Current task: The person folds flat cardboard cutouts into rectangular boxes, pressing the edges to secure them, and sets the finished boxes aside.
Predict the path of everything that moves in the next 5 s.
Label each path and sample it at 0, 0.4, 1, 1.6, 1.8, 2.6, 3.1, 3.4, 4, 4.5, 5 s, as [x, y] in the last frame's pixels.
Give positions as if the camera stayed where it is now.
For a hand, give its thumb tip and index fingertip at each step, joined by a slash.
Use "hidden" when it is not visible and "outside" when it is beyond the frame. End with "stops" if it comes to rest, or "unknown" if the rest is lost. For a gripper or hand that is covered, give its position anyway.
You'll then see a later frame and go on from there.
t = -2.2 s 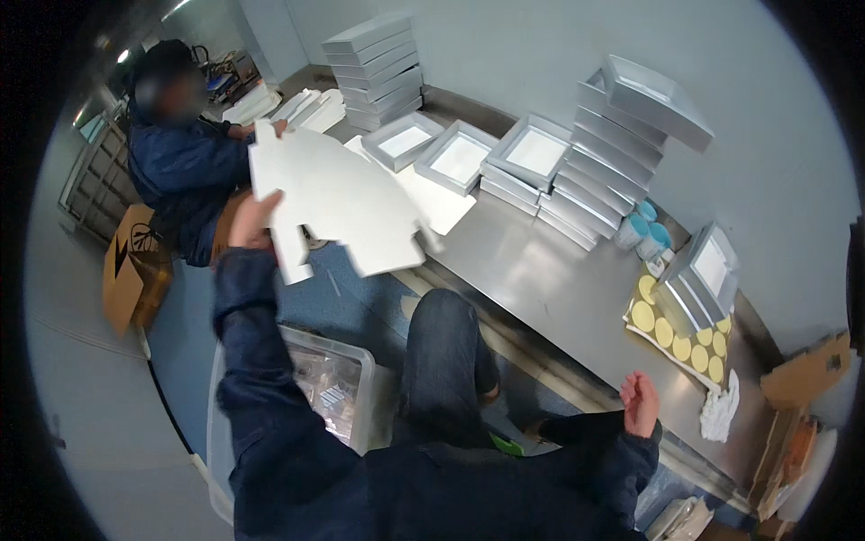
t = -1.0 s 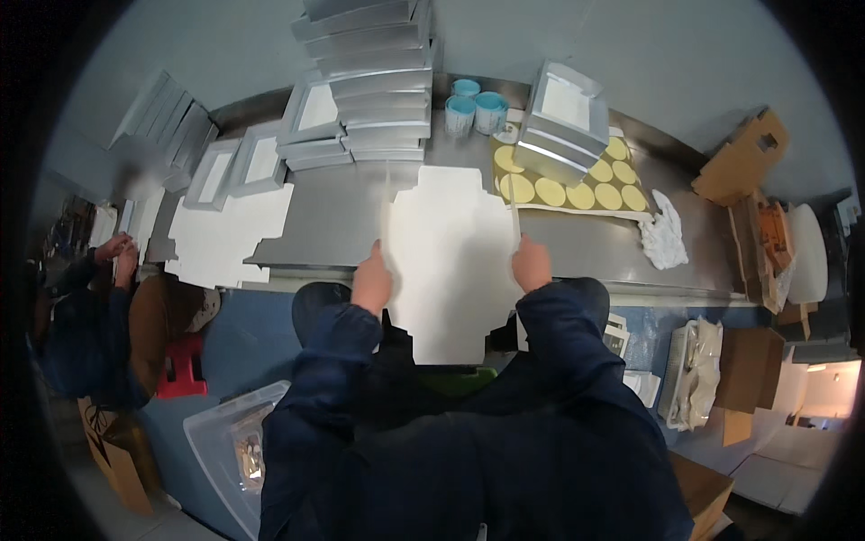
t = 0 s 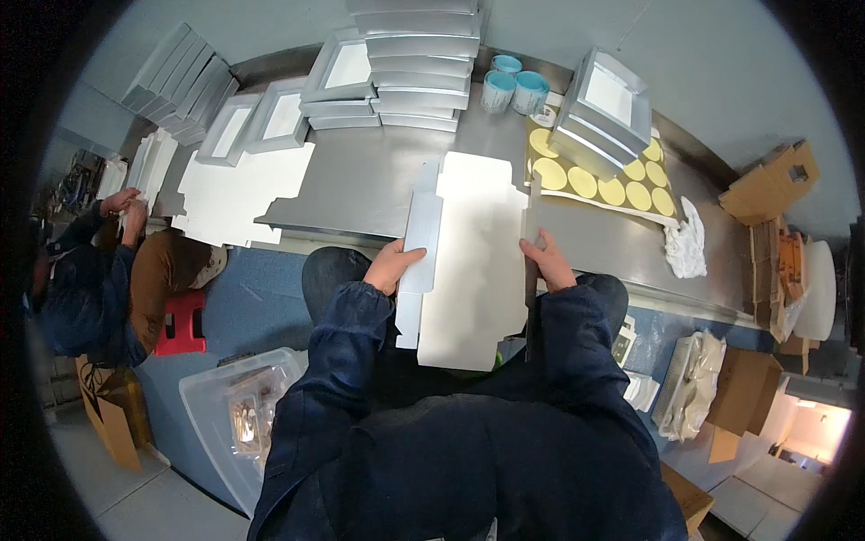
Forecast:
white and silver cardboard box blank: [469, 254] [473, 255] [477, 253] [475, 256] [476, 260] [468, 263] stops
left hand: [424, 250]/[426, 249] [432, 257]/[421, 254] [447, 264]/[431, 225] [455, 261]/[440, 220] [440, 257]/[433, 213] [491, 229]/[505, 225] [488, 227]/[503, 225] [482, 243]/[503, 239] [493, 227]/[492, 228] [493, 227]/[494, 228] [487, 213]/[487, 214]
right hand: [523, 237]/[529, 229] [514, 248]/[530, 245] [502, 246]/[519, 219] [495, 240]/[517, 219] [509, 242]/[521, 221] [506, 245]/[515, 232] [502, 274]/[509, 271] [500, 273]/[508, 274] [509, 277]/[515, 278] [511, 257]/[510, 260] [496, 225]/[496, 231]

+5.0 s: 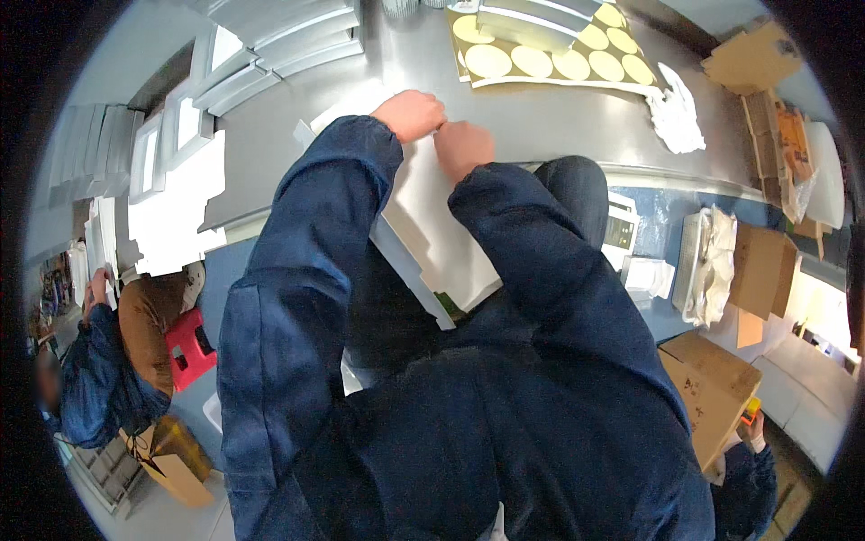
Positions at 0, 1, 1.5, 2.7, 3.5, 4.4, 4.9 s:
white and silver cardboard box blank: [420, 193] [426, 195] [428, 190] [421, 161] [425, 165] [415, 166] [412, 158]
left hand: [429, 128]/[430, 128] [441, 125]/[442, 126] [440, 126]/[448, 120] [374, 185]/[369, 191] [396, 183]/[376, 143] [388, 175]/[352, 140] [354, 185]/[345, 139]
right hand: [444, 137]/[446, 144] [458, 151]/[475, 159] [495, 187]/[503, 194] [472, 171]/[492, 157] [398, 130]/[411, 111] [456, 137]/[441, 132] [482, 193]/[463, 190]

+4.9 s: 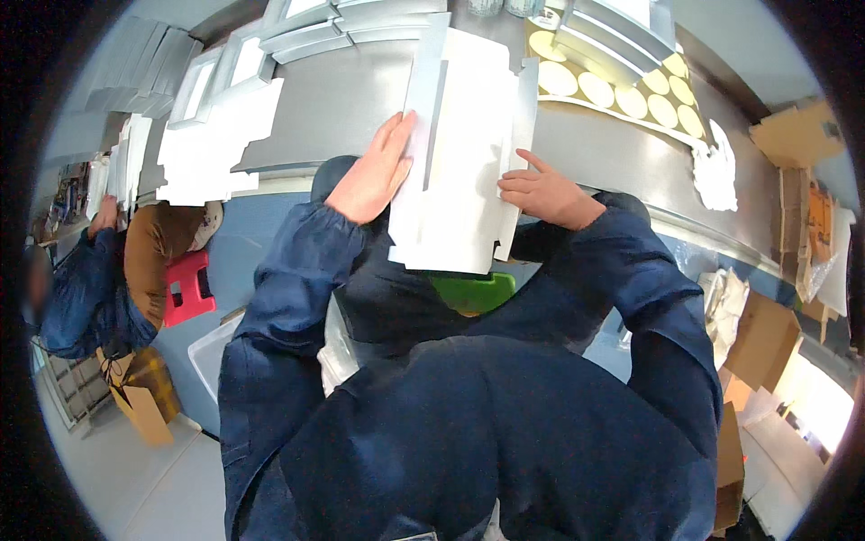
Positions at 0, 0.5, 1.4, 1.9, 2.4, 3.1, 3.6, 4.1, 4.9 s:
white and silver cardboard box blank: [464, 149] [464, 143] [461, 140] [462, 133] [468, 130] [472, 115] [483, 122] [480, 119] [489, 113]
left hand: [403, 160]/[404, 114] [387, 187]/[409, 174] [419, 218]/[410, 208] [450, 179]/[441, 182] [411, 186]/[434, 166] [417, 217]/[430, 179] [421, 201]/[440, 167] [422, 199]/[439, 165] [438, 189]/[476, 174]
right hand: [521, 199]/[504, 191] [524, 196]/[511, 191] [519, 217]/[511, 201] [488, 186]/[498, 191] [492, 193]/[502, 195] [514, 231]/[520, 188] [524, 215]/[524, 176] [535, 218]/[521, 186] [530, 175]/[528, 172]

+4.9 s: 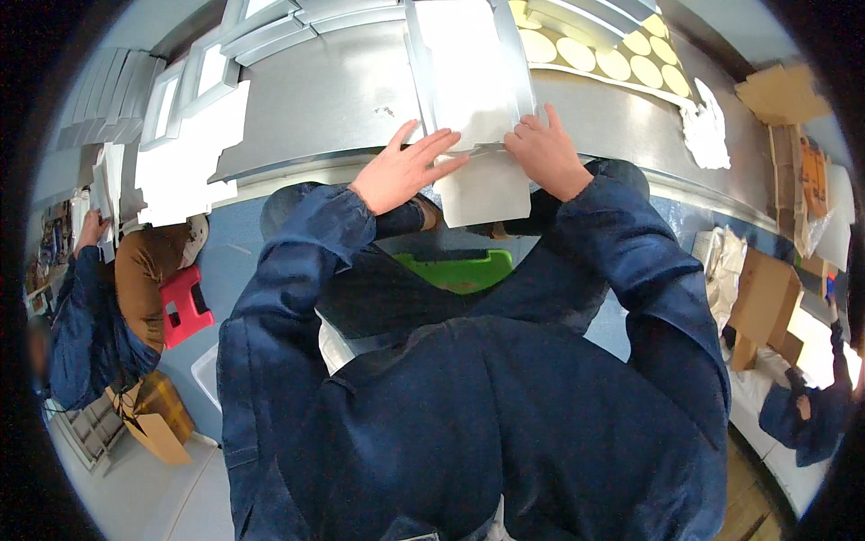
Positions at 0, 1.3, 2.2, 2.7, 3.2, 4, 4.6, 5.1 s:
white and silver cardboard box blank: [469, 88] [471, 87] [468, 83] [472, 84] [465, 83] [465, 78] [463, 75] [464, 70]
left hand: [424, 171]/[462, 152] [432, 181]/[442, 165] [436, 168]/[448, 158] [436, 170]/[457, 156] [425, 170]/[445, 154] [426, 159]/[440, 148] [431, 156]/[434, 152] [429, 131]/[417, 109]
right hand: [518, 147]/[516, 145] [519, 148]/[517, 142] [520, 153]/[517, 149] [569, 152]/[548, 120] [532, 180]/[516, 136] [529, 164]/[521, 154] [529, 154]/[519, 135] [511, 134]/[512, 96]

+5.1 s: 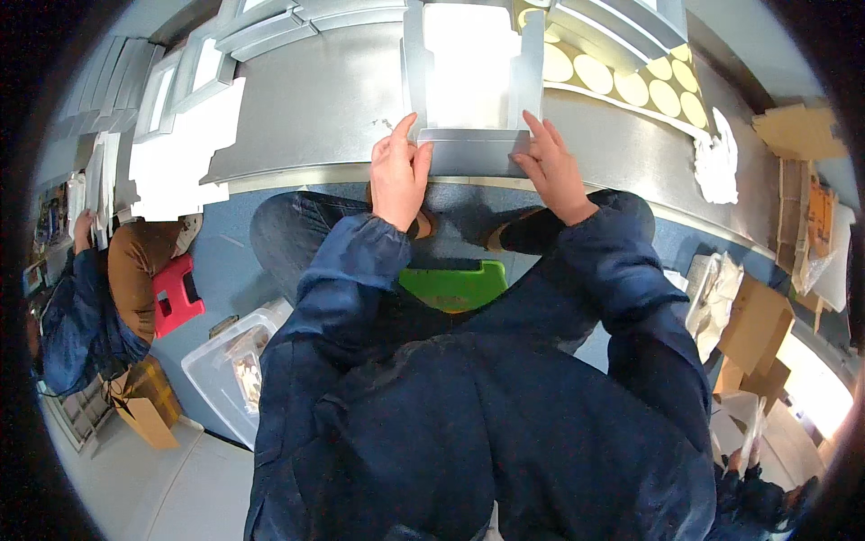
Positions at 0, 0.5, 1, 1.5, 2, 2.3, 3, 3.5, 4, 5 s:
white and silver cardboard box blank: [472, 84] [469, 84] [471, 88] [471, 95] [477, 99] [486, 94] [475, 97] [483, 96] [491, 94] [497, 104]
left hand: [429, 148]/[418, 123] [435, 182]/[456, 156] [435, 176]/[456, 155] [444, 190]/[453, 179] [478, 200]/[485, 192] [479, 201]/[483, 194] [482, 194]/[483, 191] [482, 191]/[484, 191] [486, 190]/[487, 192] [477, 196]/[482, 193]
right hand: [515, 157]/[521, 116] [508, 176]/[503, 150] [502, 180]/[500, 163] [496, 190]/[500, 181] [514, 151]/[509, 150] [523, 153]/[519, 150] [510, 106]/[503, 96] [520, 152]/[518, 150] [521, 157]/[519, 154] [523, 171]/[521, 169]

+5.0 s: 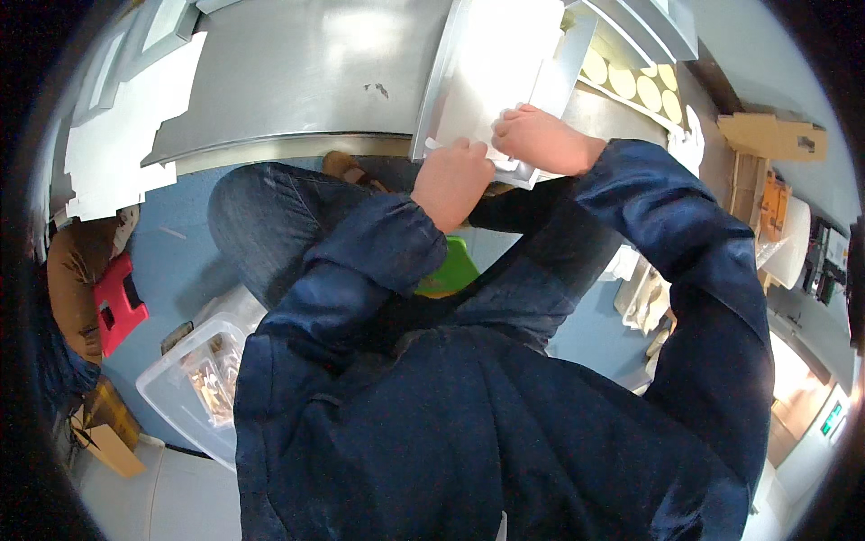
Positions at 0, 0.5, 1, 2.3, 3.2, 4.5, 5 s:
white and silver cardboard box blank: [496, 81] [503, 91] [497, 83] [524, 71] [518, 110] [468, 102] [477, 100]
left hand: [469, 175]/[473, 173] [482, 174]/[498, 172] [471, 175]/[496, 167] [410, 155]/[405, 142] [412, 174]/[402, 160] [401, 166]/[418, 160] [417, 150]/[418, 132]
right hand: [514, 152]/[511, 149] [515, 164]/[517, 165] [510, 160]/[503, 154] [448, 107]/[448, 93] [410, 159]/[420, 148] [422, 182]/[420, 172] [446, 195]/[438, 184]

